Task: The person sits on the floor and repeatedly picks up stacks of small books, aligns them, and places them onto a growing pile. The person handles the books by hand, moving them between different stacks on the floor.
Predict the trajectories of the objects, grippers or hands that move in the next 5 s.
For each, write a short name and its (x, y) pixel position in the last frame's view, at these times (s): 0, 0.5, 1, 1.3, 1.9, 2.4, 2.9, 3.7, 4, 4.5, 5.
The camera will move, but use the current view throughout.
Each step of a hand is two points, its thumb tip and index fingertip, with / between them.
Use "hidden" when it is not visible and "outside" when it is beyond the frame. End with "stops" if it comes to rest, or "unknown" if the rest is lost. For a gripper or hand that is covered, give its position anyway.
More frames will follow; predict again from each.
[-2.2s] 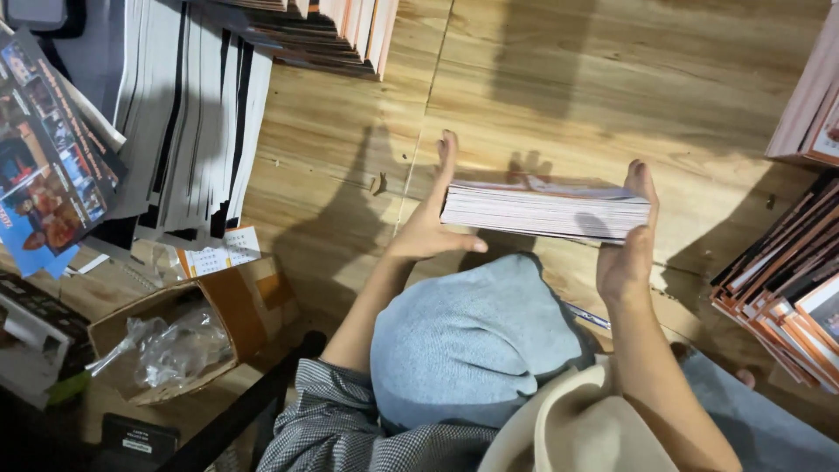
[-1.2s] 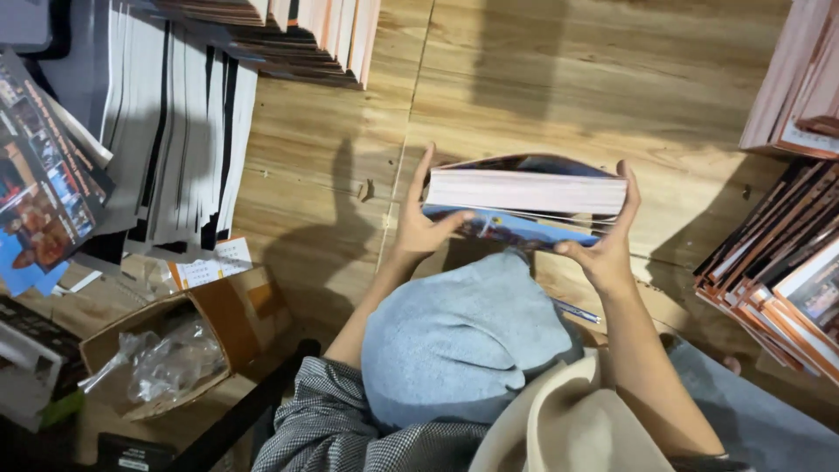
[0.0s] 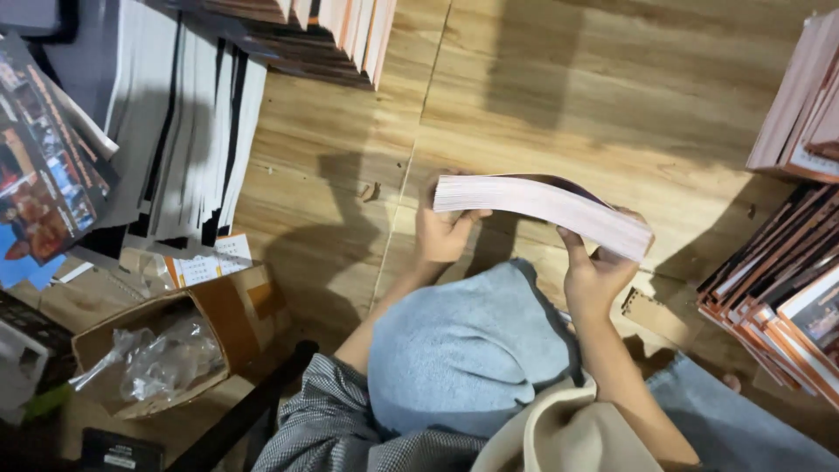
stack of blue-covered booklets: (544, 205) (535, 206) (502, 210) (520, 219) (518, 202) (532, 227) (524, 215) (513, 210) (401, 157) (340, 181) (292, 166)
left hand: (488, 207)/(448, 171) (479, 220)/(452, 169) (455, 225)/(442, 187) (481, 234)/(464, 170) (488, 238)/(443, 143) (486, 232)/(468, 199) (452, 260)/(433, 137) (482, 238)/(503, 189) (373, 193)/(321, 165) (315, 209)/(288, 209) (281, 195)/(284, 190)
right hand: (551, 225)/(614, 209) (579, 246)/(607, 196) (554, 249)/(569, 210) (525, 242)/(552, 209) (533, 245)/(607, 179) (523, 246)/(532, 240) (507, 236)/(516, 233) (501, 255)/(540, 223) (573, 250)/(591, 243) (570, 256)/(590, 242) (582, 256)/(591, 248)

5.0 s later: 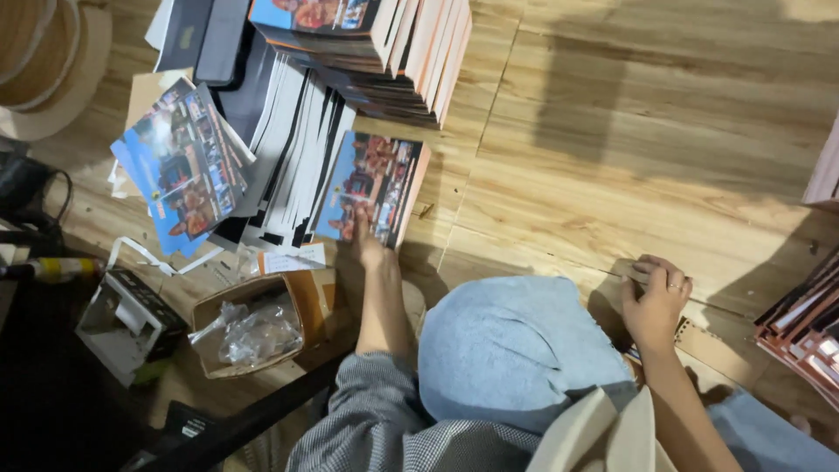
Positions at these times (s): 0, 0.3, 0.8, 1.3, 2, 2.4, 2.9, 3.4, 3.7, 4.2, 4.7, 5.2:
stack of blue-covered booklets: (371, 190) (376, 176) stops
stack of blue-covered booklets: outside outside outside outside outside outside outside outside (823, 357) (581, 253) (583, 249) (590, 249)
left hand: (361, 211)/(363, 209) (364, 192)/(368, 198) (334, 206)/(362, 187) (357, 150)/(359, 132) outside outside outside outside (695, 245)/(719, 173) (526, 275)/(536, 200) (514, 224)/(499, 188) (512, 226)/(504, 191)
right hand: (628, 280)/(637, 272) (630, 281)/(638, 272) (631, 282)/(633, 268) outside outside outside outside outside outside (619, 271)/(604, 249) (610, 287)/(644, 246) (647, 249)/(708, 231)

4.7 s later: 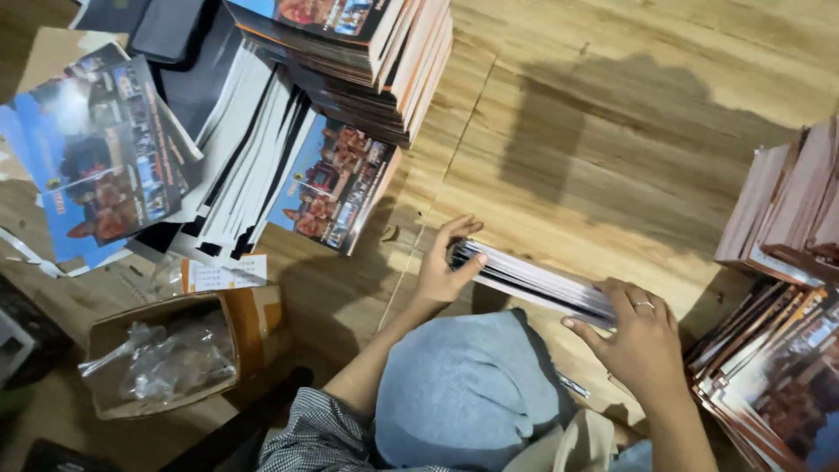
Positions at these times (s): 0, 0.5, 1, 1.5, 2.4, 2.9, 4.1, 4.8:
stack of blue-covered booklets: (537, 282) (544, 283) (540, 285) (548, 269) (552, 260) (525, 241) (535, 227) (524, 270)
left hand: (483, 255)/(470, 216) (482, 257)/(473, 219) (490, 287)/(477, 217) (497, 246)/(484, 196) (506, 263)/(485, 193) (502, 245)/(461, 201) (496, 230)/(468, 199) (476, 277)/(454, 245)
right hand: (567, 324)/(598, 286) (603, 290)/(656, 278) (574, 323)/(629, 278) (619, 296)/(630, 266) (559, 283)/(637, 264) (539, 259)/(600, 242) (556, 256)/(600, 242) (577, 302)/(624, 268)

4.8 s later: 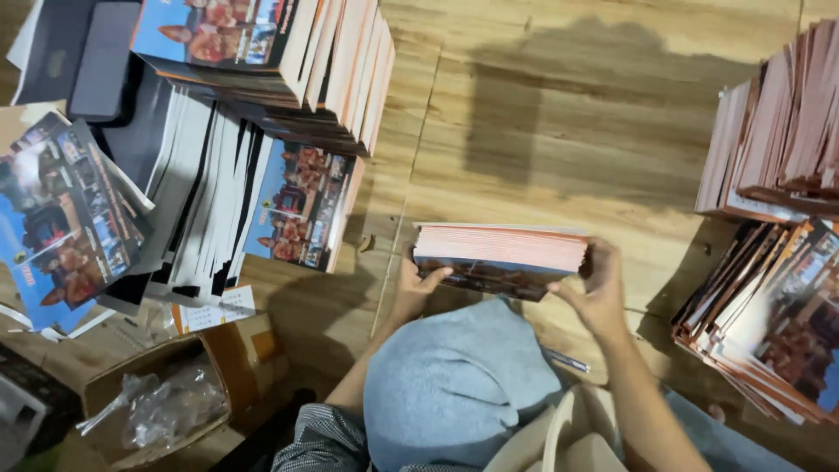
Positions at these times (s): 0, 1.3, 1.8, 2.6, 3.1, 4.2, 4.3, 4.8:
stack of blue-covered booklets: (499, 258) (483, 251) (495, 223) (495, 242) (490, 262) (499, 270) (507, 272) (486, 275)
left hand: (454, 273)/(427, 246) (451, 266)/(427, 217) (477, 242)/(449, 206) (462, 258)/(435, 200) (425, 235)/(436, 204) (486, 278)/(477, 188) (524, 333)/(544, 222) (502, 293)/(523, 267)
right hand: (552, 283)/(592, 241) (489, 270)/(508, 247) (484, 250)/(513, 223) (520, 283)/(554, 225) (549, 268)/(576, 234) (501, 291)/(540, 263) (504, 290)/(544, 262) (511, 289)/(547, 256)

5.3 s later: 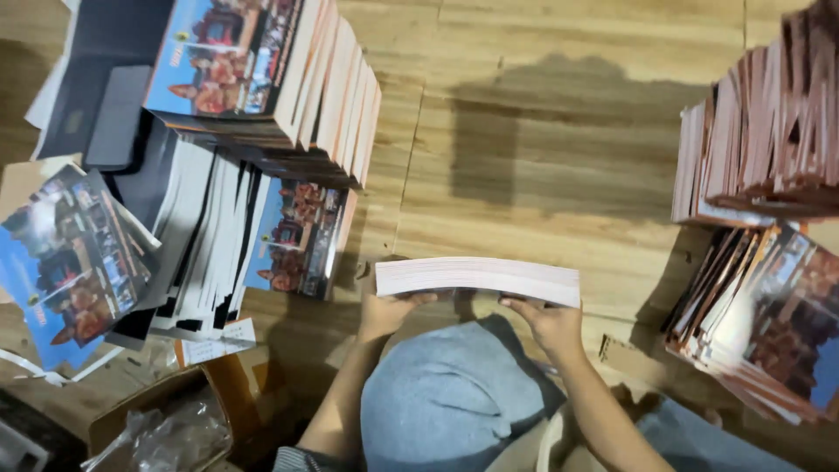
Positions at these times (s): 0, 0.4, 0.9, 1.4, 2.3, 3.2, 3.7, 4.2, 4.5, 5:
stack of blue-covered booklets: (477, 281) (474, 279) (479, 285) (431, 271) (282, 250) (291, 239) (289, 234) (293, 237) stops
left hand: (441, 295)/(417, 269) (446, 307)/(419, 275) (457, 309)/(432, 285) (420, 304)/(399, 286) (284, 269)/(296, 271) (290, 257)/(301, 259) (285, 255)/(298, 260) (265, 252)/(287, 263) (308, 279)/(267, 282) (330, 292)/(251, 281)
right hand: (498, 301)/(515, 286) (491, 306)/(501, 297) (501, 302)/(512, 287) (475, 297)/(500, 263) (523, 308)/(515, 300) (524, 311)/(518, 303) (525, 314)/(518, 307) stops

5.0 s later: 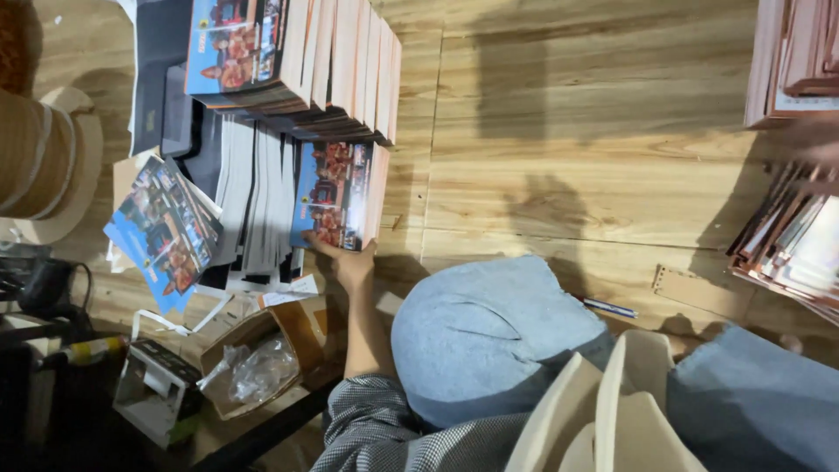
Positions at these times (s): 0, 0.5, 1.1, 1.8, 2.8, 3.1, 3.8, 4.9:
stack of blue-covered booklets: (810, 249) outside outside outside outside (735, 218) (498, 227) (517, 210)
left hand: (373, 241)/(303, 236) (360, 238)/(287, 250) (350, 221)/(327, 233) (783, 327)/outside (775, 264)/(828, 193) (678, 171)/(661, 52) (471, 220)/(439, 167) (454, 202)/(448, 180)

